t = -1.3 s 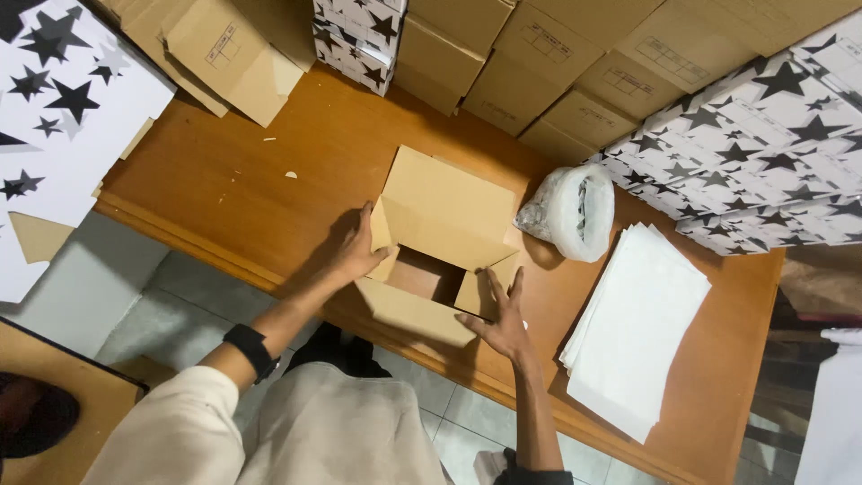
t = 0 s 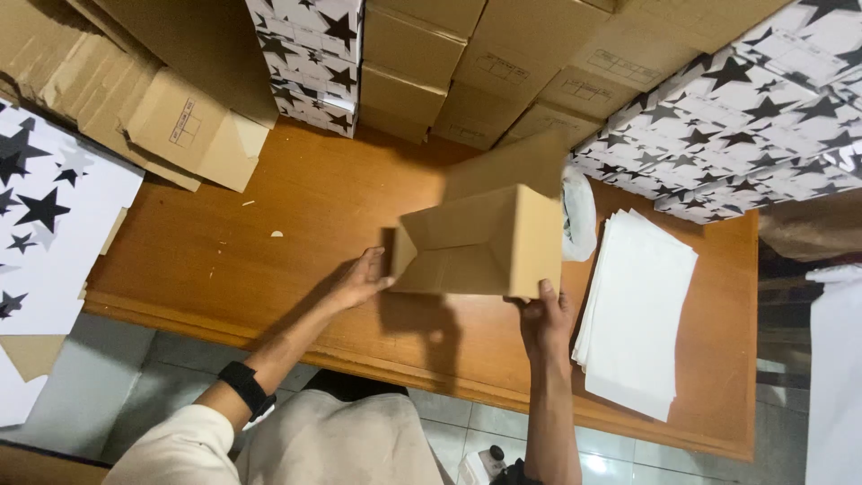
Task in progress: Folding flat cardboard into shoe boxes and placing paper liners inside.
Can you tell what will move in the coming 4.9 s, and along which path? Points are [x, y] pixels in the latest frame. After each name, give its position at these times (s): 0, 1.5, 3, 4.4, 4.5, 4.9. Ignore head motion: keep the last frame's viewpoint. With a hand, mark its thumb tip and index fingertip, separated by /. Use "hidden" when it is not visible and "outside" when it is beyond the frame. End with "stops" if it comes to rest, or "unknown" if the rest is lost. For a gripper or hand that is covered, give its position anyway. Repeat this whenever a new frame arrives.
brown cardboard shoe box: [478, 236] [439, 274] [459, 264] stops
white paper liner sheet: [638, 313] [638, 313] [643, 332] [606, 346] [593, 333] [490, 296]
left hand: [389, 270]/[380, 249] [392, 249]/[384, 220] [592, 384]/[574, 368] [615, 346]/[573, 296] [583, 331]/[561, 282] [453, 264]/[442, 248]
right hand: [545, 280]/[538, 262] [452, 334]/[453, 296] [639, 401]/[681, 399] [612, 396]/[603, 363] [597, 388]/[588, 350] [522, 290]/[527, 282]

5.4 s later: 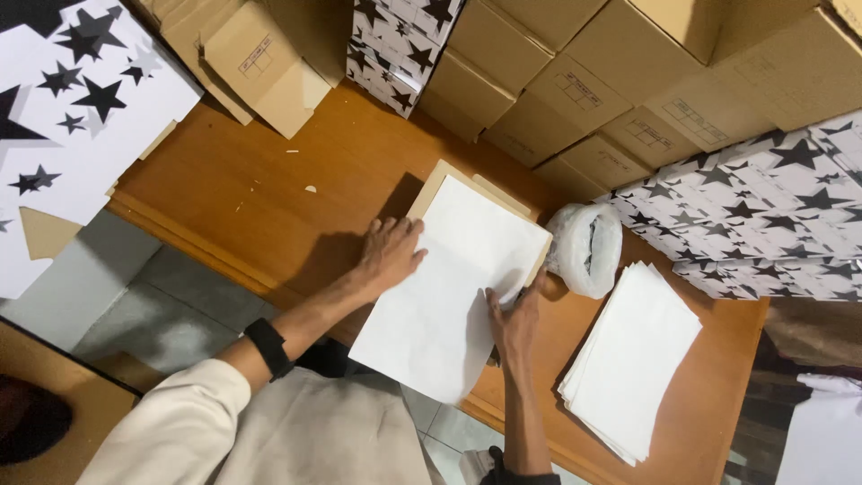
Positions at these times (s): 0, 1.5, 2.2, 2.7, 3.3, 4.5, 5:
brown cardboard shoe box: [465, 242] [465, 242] [465, 242] [465, 242] [465, 242] [459, 262] [444, 281]
white paper liner sheet: [448, 290] [451, 287] [449, 287] [465, 284] [438, 302] [439, 297] hidden
left hand: [424, 254]/[419, 234] [449, 270]/[463, 248] [443, 289]/[452, 265] [437, 271]/[440, 237] [419, 256]/[425, 245] [412, 210]/[399, 187] [373, 273]/[404, 234]
right hand: [490, 290]/[547, 262] [499, 298]/[498, 289] [569, 261]/[577, 255] [560, 262]/[562, 251] [503, 303]/[502, 288] [534, 276]/[539, 267] [517, 312]/[516, 296]

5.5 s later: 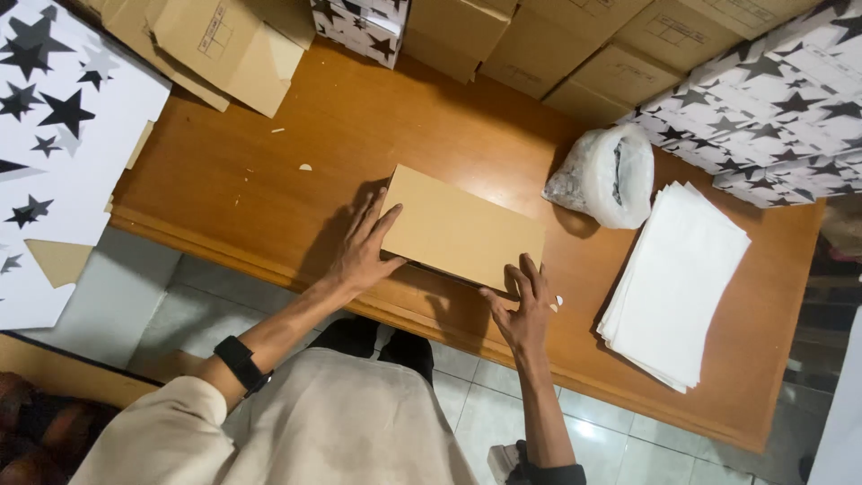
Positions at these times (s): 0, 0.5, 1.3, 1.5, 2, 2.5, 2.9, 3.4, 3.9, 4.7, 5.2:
brown cardboard shoe box: [462, 232] [464, 229] [449, 215] [464, 226] outside outside outside outside outside outside outside
left hand: [409, 264]/[399, 203] [419, 273]/[404, 205] [422, 282]/[396, 260] [432, 289]/[417, 255] [555, 134]/[540, 34] [559, 21]/outside outside outside outside [527, 34]/outside [301, 209]/[280, 186]
right hand: [483, 289]/[509, 268] [476, 294]/[494, 275] [478, 280]/[499, 260] [473, 292]/[491, 274] [686, 185]/[692, 126] [682, 63]/outside outside outside outside [549, 8]/outside [274, 116]/[273, 77]

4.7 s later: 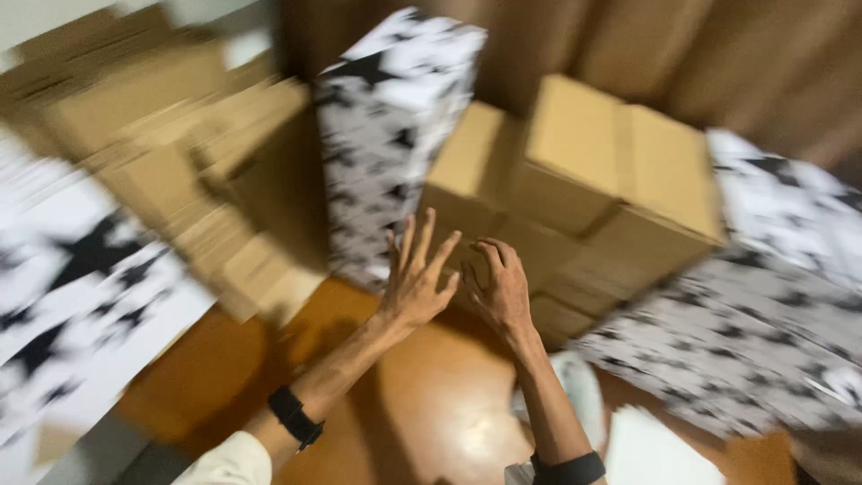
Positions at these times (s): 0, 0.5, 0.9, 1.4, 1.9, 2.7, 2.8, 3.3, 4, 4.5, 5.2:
brown cardboard shoe box: [269, 276] [269, 276] [264, 254] [327, 290] [424, 453] [440, 475] [442, 473] [441, 451] [432, 453] [450, 452] [442, 427]
left hand: [454, 279]/[453, 233] [273, 389]/[261, 366] [280, 418]/[265, 383] [269, 347]/[223, 309] [345, 443]/[330, 397] [442, 435]/[448, 405] [439, 407]/[446, 383] [392, 386]/[394, 364] [416, 372]/[404, 327] [392, 433]/[411, 373] [388, 385]/[405, 360]
right hand: [467, 267]/[477, 244] [275, 309]/[284, 281] [234, 277]/[270, 247] [390, 333]/[385, 324] [523, 478]/[543, 462] outside/[535, 467] outside/[510, 472] [551, 480]/[529, 460] [477, 464]/[478, 401] [483, 470]/[526, 426] outside/[510, 482]

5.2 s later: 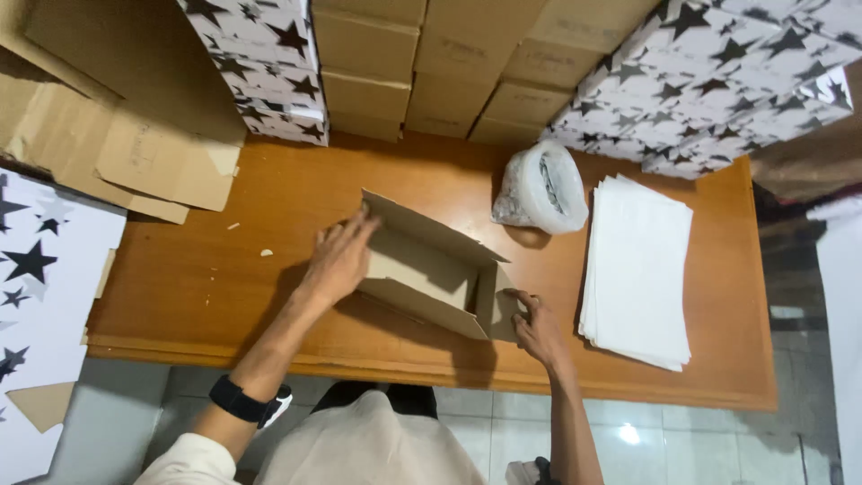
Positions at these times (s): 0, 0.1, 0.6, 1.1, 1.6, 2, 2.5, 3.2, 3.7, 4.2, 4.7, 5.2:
brown cardboard shoe box: [431, 269] [437, 274] [411, 269] [416, 265] [429, 268] [416, 282] [410, 285] [407, 252] [410, 249] [416, 244] [423, 242] [353, 257]
left hand: [364, 249]/[372, 219] [362, 253]/[369, 225] [337, 257]/[328, 230] [344, 235]/[323, 196] [400, 273]/[401, 254] [372, 280]/[385, 238] [379, 269]/[383, 258] [394, 296]/[400, 289] [388, 281]/[379, 255] [378, 253]/[322, 216] [352, 267]/[333, 249] [400, 320]/[400, 337]
right hand: [518, 317]/[508, 292] [518, 310]/[515, 274] [496, 303]/[490, 290] [486, 300]/[477, 280] [479, 294]/[480, 263] [500, 300]/[509, 280] [460, 321]/[472, 276] [479, 282]/[485, 263] [469, 264]/[456, 269] [463, 272]/[471, 247] [513, 266]/[501, 257] [435, 286]/[434, 267]

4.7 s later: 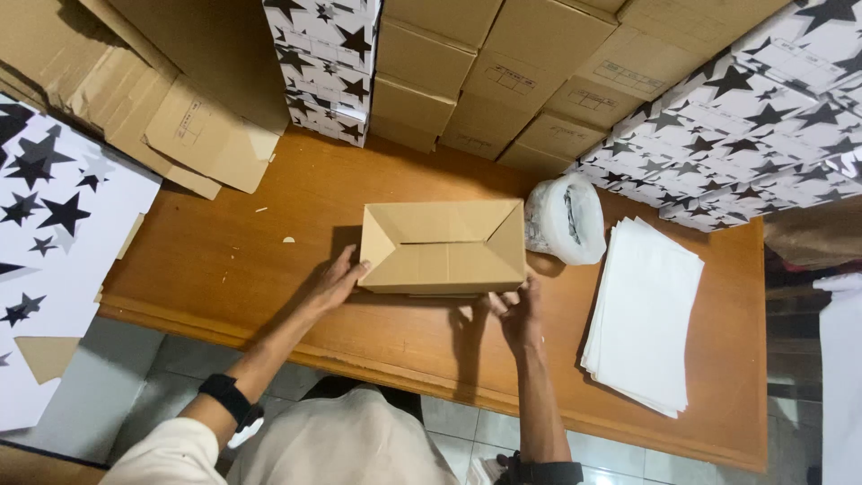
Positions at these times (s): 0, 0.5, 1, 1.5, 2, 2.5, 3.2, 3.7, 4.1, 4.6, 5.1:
brown cardboard shoe box: [442, 248] [380, 251] [439, 260] [461, 248] [454, 245] stops
left hand: [367, 263]/[349, 244] [406, 323]/[402, 340] [278, 265]/[293, 272] [415, 293]/[419, 283] [423, 295]/[419, 270] [565, 356]/[568, 335] [524, 375]/[522, 354] [532, 382]/[529, 354] [542, 374]/[535, 354] [539, 387]/[526, 364] [502, 384]/[501, 362]
right hand: [524, 284]/[513, 274] [451, 292]/[452, 274] [528, 212]/[541, 199] [463, 322]/[456, 316] [594, 295]/[599, 286] [607, 335]/[615, 334] [561, 353]/[584, 338] [594, 344]/[594, 350] [619, 344]/[623, 354] [612, 341]/[613, 352] [621, 340]/[624, 351]

